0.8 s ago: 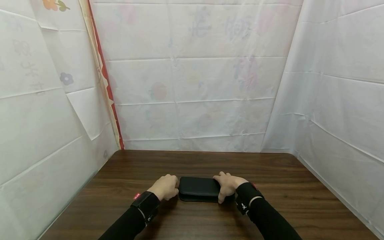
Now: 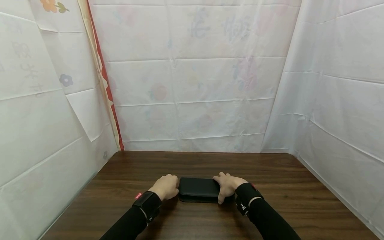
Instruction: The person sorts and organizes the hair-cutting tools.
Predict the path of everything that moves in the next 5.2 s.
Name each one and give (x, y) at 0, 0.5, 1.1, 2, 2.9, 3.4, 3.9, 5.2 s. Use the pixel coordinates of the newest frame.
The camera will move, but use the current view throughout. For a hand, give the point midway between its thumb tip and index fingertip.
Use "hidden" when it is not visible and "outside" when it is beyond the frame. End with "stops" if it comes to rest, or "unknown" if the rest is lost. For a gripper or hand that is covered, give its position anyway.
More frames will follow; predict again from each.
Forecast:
left hand: (170, 192) (171, 188) (171, 186) (171, 186) (171, 186) (172, 184) stops

